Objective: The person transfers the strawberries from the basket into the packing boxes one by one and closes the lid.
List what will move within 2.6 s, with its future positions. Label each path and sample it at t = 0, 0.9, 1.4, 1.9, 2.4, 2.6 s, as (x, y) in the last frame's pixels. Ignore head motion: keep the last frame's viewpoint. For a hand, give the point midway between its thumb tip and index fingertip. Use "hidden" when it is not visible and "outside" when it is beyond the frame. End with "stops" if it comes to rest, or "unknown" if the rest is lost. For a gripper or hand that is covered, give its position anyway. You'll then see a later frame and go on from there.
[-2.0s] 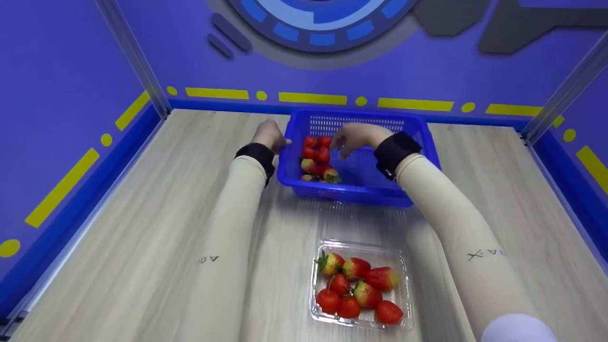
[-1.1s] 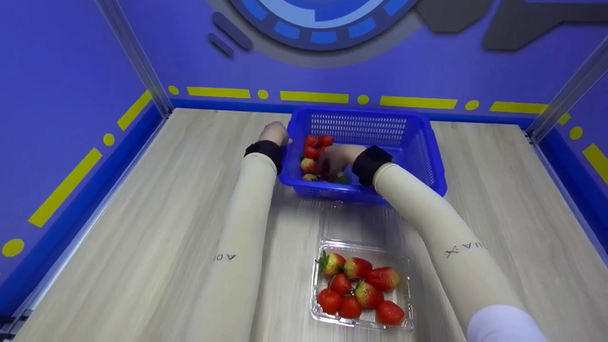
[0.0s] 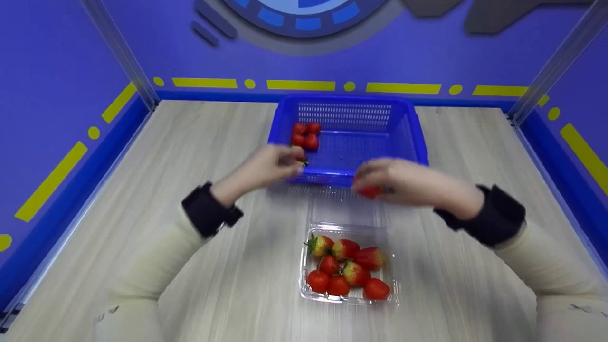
large red-yellow strawberry with green leaves: (370, 191) (361, 286) (358, 295) (353, 294) (354, 288) (354, 288)
left hand: (306, 167) (307, 271) (308, 271) (308, 270) (298, 214) (286, 177)
right hand: (366, 198) (364, 294) (357, 299) (353, 299) (368, 217) (372, 192)

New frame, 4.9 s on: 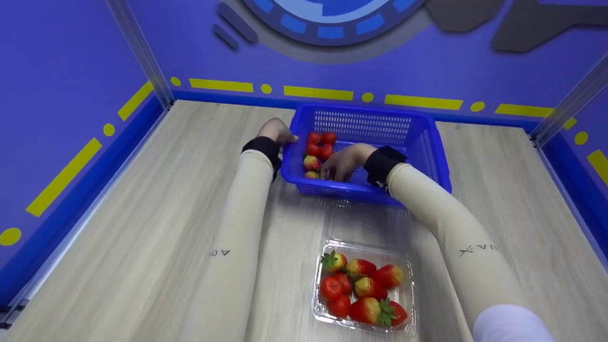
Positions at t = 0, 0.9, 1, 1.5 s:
large red strawberry with yellow shoulder: hidden (347, 168) (352, 164) (373, 154)

